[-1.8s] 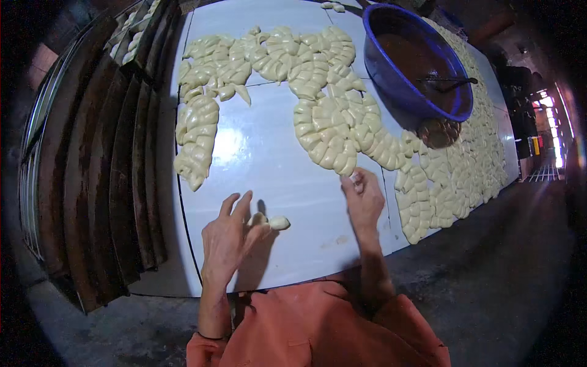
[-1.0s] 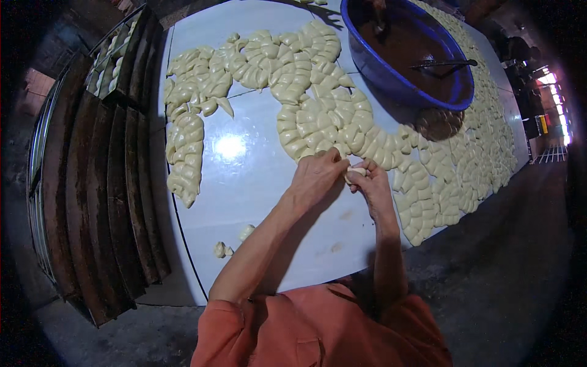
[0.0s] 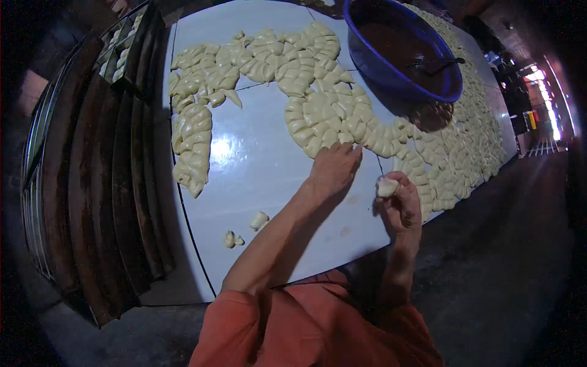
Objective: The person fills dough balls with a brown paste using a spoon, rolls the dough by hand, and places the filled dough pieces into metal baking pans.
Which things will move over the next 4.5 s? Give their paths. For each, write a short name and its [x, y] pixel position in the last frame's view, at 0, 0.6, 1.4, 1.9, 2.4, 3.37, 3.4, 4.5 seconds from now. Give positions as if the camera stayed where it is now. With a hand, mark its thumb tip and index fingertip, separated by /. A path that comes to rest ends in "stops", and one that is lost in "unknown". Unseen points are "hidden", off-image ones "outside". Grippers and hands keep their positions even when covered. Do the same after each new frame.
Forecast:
pale dough piece: [386, 187] [374, 172] [391, 84] [406, 85] [327, 147] [289, 182] [284, 181] [271, 210]
left hand: [355, 163]/[354, 159] [370, 164]/[356, 136] [376, 161]/[369, 149] [389, 134]/[385, 129] [313, 151]/[314, 147] [285, 183]/[286, 174] [286, 186]/[287, 177] [271, 247]/[245, 206]
right hand: [388, 194]/[384, 184] [364, 177]/[371, 167] [392, 91]/[389, 88] [410, 66]/[405, 67] [330, 163]/[331, 133] [288, 172]/[288, 165] [287, 173]/[287, 165] [309, 193]/[312, 175]

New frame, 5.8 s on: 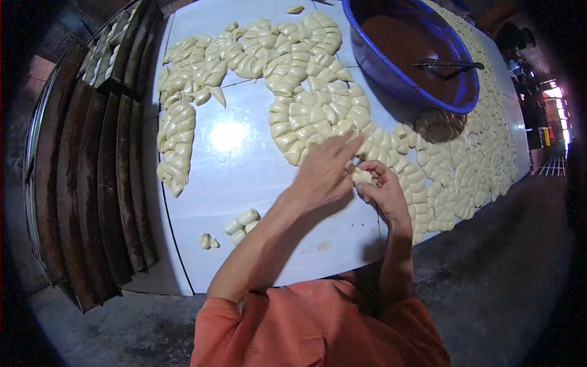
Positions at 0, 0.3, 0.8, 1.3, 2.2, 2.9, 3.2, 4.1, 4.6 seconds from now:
pale dough piece: [362, 176] [369, 174] [369, 173] [362, 170] [405, 96] [409, 72] [326, 137] [251, 198] [260, 210]
left hand: [351, 173]/[358, 136] [357, 170]/[362, 148] [343, 171]/[348, 171] [360, 190]/[350, 151] [386, 162]/[362, 129] [363, 154]/[362, 142] [301, 137]/[322, 129] [244, 175]/[251, 169] [260, 204]/[270, 192]
right hand: [360, 186]/[361, 168] [376, 177]/[369, 157] [360, 175]/[362, 171] [368, 173]/[365, 157] [419, 86]/[416, 83] [410, 50]/[408, 55] [340, 108]/[335, 105] [266, 189]/[262, 185] [268, 195]/[270, 187]

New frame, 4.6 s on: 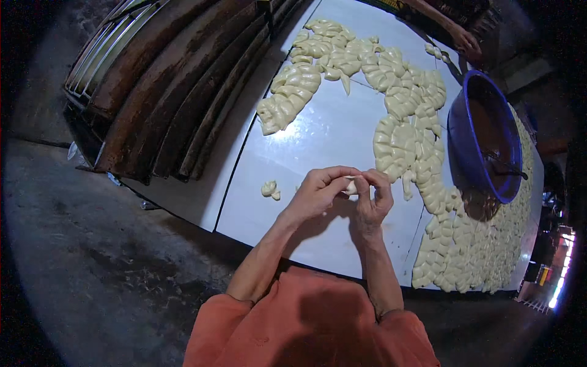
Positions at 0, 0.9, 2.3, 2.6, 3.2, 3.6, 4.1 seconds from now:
pale dough piece: [351, 185] [339, 199] stops
pale dough piece: hidden hidden [359, 170] [387, 164] [484, 151] [473, 150] [428, 161]
left hand: [346, 183]/[357, 178] [329, 214]/[333, 181] [355, 168]/[356, 167] [396, 167]/[382, 131] [413, 181]/[409, 167] [403, 188]/[397, 176] [416, 157]/[422, 163]
right hand: [358, 179]/[362, 175] [347, 190]/[348, 185] [367, 171]/[364, 165] [389, 170]/[390, 161] [488, 142]/[486, 144] [468, 148]/[468, 151] [441, 144]/[438, 140]

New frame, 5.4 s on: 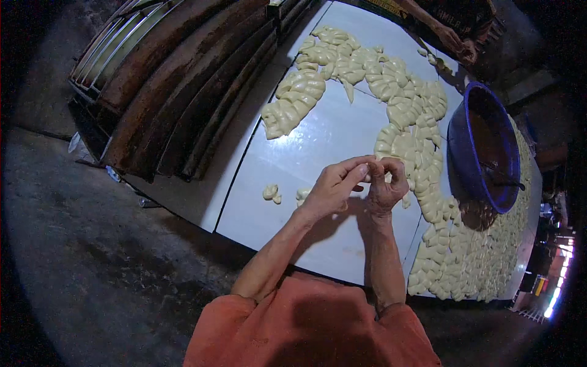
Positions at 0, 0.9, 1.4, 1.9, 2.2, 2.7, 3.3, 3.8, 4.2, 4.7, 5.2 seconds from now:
pale dough piece: [374, 172] [342, 197] stops
pale dough piece: hidden hidden hidden hidden hidden [326, 98] [325, 104] [339, 123] [337, 122] [336, 118] [347, 126]
left hand: [368, 174]/[371, 167] [325, 213]/[327, 191] [280, 156]/[273, 144] [298, 95]/[300, 90] [312, 87]/[320, 80] [318, 93]/[322, 89] [312, 78]/[315, 74] [316, 83]/[316, 78] [321, 99]/[332, 81] [323, 105]/[321, 105] [315, 90]/[328, 69]
right hand: [373, 160]/[376, 165] [343, 211]/[346, 195] [329, 162]/[331, 158] [318, 89]/[334, 92] [318, 92]/[329, 95] [318, 95]/[329, 102] [327, 99]/[332, 108] [342, 121]/[349, 121] [336, 117]/[341, 119] [333, 112]/[335, 116] [353, 118]/[347, 117]

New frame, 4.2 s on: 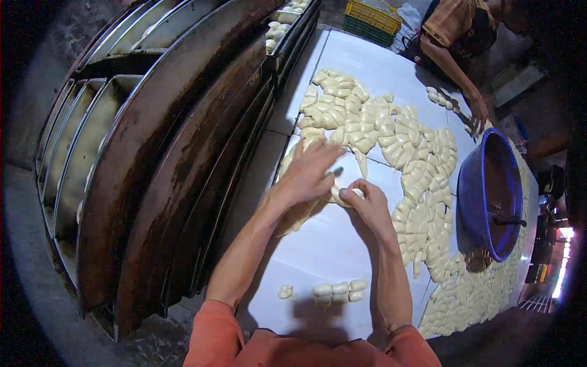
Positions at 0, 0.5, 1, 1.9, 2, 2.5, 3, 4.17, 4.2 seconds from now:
pale dough piece: [347, 195] [346, 191] [359, 201] [431, 258] [348, 248] [338, 248] stops
pale dough piece: hidden hidden hidden hidden hidden [329, 187] [334, 186] [391, 234] [394, 234]
left hand: [331, 176]/[342, 152] [331, 178]/[329, 176] [325, 169]/[338, 138] [358, 205]/[354, 192] [362, 201]/[358, 175] [325, 190]/[323, 161] [326, 198]/[327, 159] [381, 239]/[379, 210] [383, 239]/[380, 207]
right hand: [347, 193]/[351, 193] [345, 191]/[345, 189] [367, 197]/[358, 192] [476, 264]/[439, 239] [360, 241]/[349, 232] [339, 191]/[343, 178] [336, 188]/[338, 180] [390, 241]/[396, 230] [394, 243]/[401, 231]

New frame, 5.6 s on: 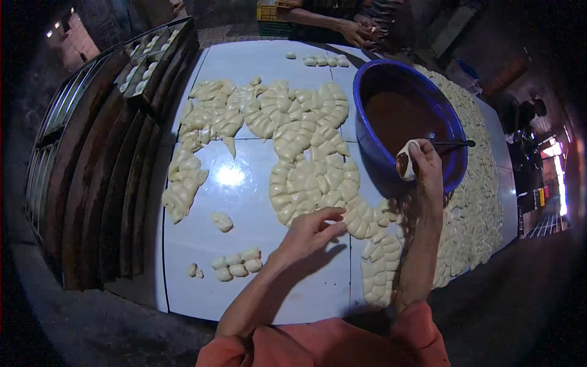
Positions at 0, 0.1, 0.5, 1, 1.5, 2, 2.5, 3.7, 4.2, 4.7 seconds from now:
pale dough piece: [222, 221] [222, 221] [222, 221] [222, 221] [222, 221] [222, 221] [228, 217] [301, 239] [406, 156] [399, 150]
pale dough piece: [406, 161] [385, 174] [290, 213] [269, 233] [264, 235] [263, 250] [265, 261] stops
left hand: [343, 224]/[341, 212] [346, 218]/[345, 208] [268, 213]/[276, 211] [263, 220]/[266, 210] [257, 235]/[263, 229] [256, 243]/[264, 236] [229, 216]/[221, 210] [313, 256]/[299, 202] [335, 237]/[332, 214] [329, 234]/[329, 222]
right hand: [413, 143]/[409, 146] [394, 154]/[391, 155] [291, 220]/[296, 199] [268, 232]/[266, 222] [261, 244]/[265, 228] [270, 259]/[272, 245] [274, 244]/[274, 232] [300, 236]/[302, 223] [413, 147]/[411, 143] [397, 140]/[394, 141]

